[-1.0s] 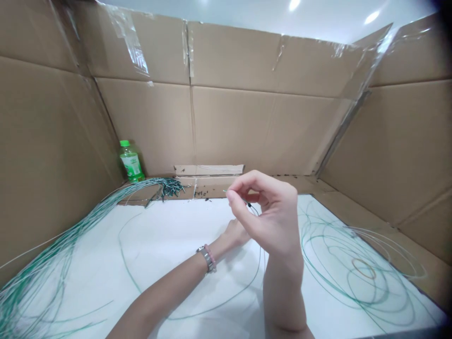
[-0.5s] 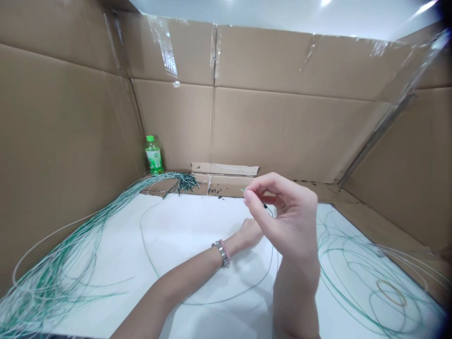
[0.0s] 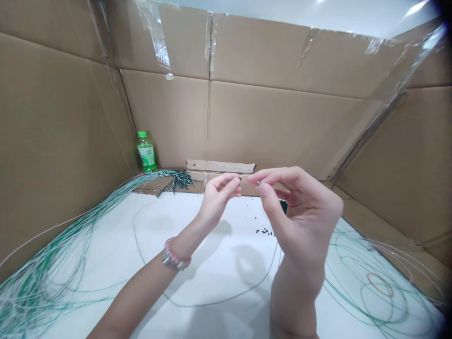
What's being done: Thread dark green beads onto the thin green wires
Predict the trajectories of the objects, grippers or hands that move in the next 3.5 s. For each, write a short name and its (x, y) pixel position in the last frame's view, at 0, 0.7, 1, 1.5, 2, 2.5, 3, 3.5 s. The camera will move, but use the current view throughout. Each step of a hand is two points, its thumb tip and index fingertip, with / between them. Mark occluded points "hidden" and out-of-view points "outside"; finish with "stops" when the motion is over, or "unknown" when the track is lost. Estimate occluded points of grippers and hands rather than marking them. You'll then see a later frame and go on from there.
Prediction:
thin green wire: (233, 298) (211, 286) (213, 283) (210, 283) (209, 283) (207, 282) (210, 282) (213, 289)
small dark green bead: (240, 179) (227, 187) (229, 189) (226, 188) (226, 186) (228, 187) stops
left hand: (245, 178)/(244, 182) (225, 186)/(229, 186) (228, 193)/(233, 190) (225, 188)/(228, 189) (226, 187)/(227, 188) (229, 188)/(228, 187) (230, 186)/(228, 186) (232, 192)/(233, 190)
right hand: (262, 188)/(261, 190) (232, 197)/(230, 194) (234, 200)/(230, 198) (232, 197)/(229, 196) (233, 195)/(229, 196) (234, 193)/(227, 195) (233, 195)/(227, 192) (236, 194)/(229, 198)

